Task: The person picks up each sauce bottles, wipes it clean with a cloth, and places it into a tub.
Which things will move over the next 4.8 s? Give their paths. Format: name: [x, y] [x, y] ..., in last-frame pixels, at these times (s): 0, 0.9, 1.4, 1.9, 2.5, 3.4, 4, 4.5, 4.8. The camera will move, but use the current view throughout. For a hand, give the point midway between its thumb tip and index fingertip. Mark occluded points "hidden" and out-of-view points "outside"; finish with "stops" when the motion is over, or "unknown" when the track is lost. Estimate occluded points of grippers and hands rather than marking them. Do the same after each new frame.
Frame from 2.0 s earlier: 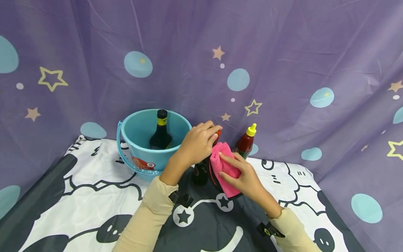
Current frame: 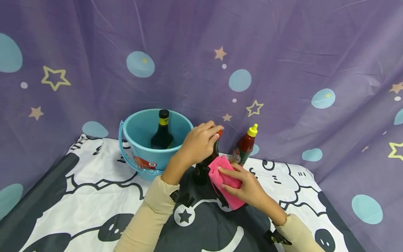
pink cloth with black trim: [225, 183] [226, 186] [225, 190] [225, 191] [226, 191] [251, 155] [232, 155] [229, 155] [228, 158]
right hand: [215, 179] [216, 183] [215, 188] [213, 189] [214, 189] [248, 148] [225, 148] [223, 151] [222, 155]

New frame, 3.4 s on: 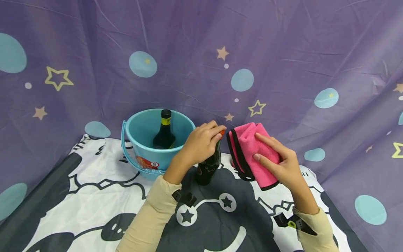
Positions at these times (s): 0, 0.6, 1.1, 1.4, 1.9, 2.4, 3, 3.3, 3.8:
pink cloth with black trim: [254, 155] [234, 155] [232, 155] [231, 158] [229, 162] [228, 168] [228, 174] [228, 176] [228, 181]
right hand: [251, 148] [228, 148] [225, 151] [224, 155] [221, 159] [219, 164] [218, 172] [218, 174] [217, 180]

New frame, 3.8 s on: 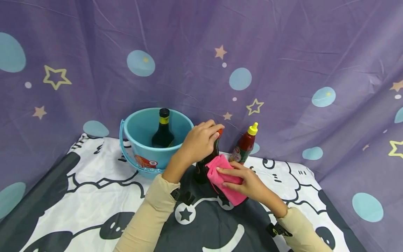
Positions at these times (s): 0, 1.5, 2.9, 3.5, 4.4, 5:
pink cloth with black trim: [226, 180] [225, 190] [226, 190] [249, 149] [231, 148] [232, 148]
right hand: [215, 178] [213, 188] [215, 186] [243, 142] [226, 141] [225, 141]

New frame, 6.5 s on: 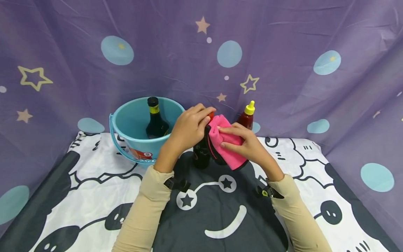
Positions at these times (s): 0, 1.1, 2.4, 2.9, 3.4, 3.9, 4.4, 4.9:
pink cloth with black trim: [227, 142] [231, 154] [228, 171] [242, 158] [245, 132] [227, 135] [222, 138] [223, 152]
right hand: [216, 138] [220, 152] [214, 171] [228, 156] [239, 125] [221, 125] [215, 133] [214, 146]

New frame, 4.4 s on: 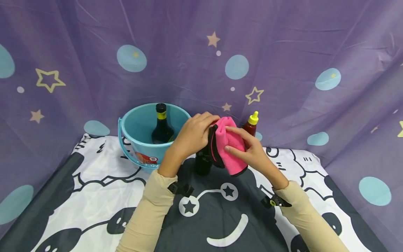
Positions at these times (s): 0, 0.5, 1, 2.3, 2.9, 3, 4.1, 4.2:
pink cloth with black trim: [227, 146] [228, 159] [228, 165] [228, 179] [231, 179] [233, 177] [242, 156] [243, 156]
dark sauce bottle with red cap: [204, 154] [203, 154] [204, 153] [206, 152] [207, 153] [207, 153] [211, 153] [212, 148]
right hand: [221, 140] [219, 152] [219, 160] [215, 179] [218, 177] [221, 173] [232, 150] [232, 149]

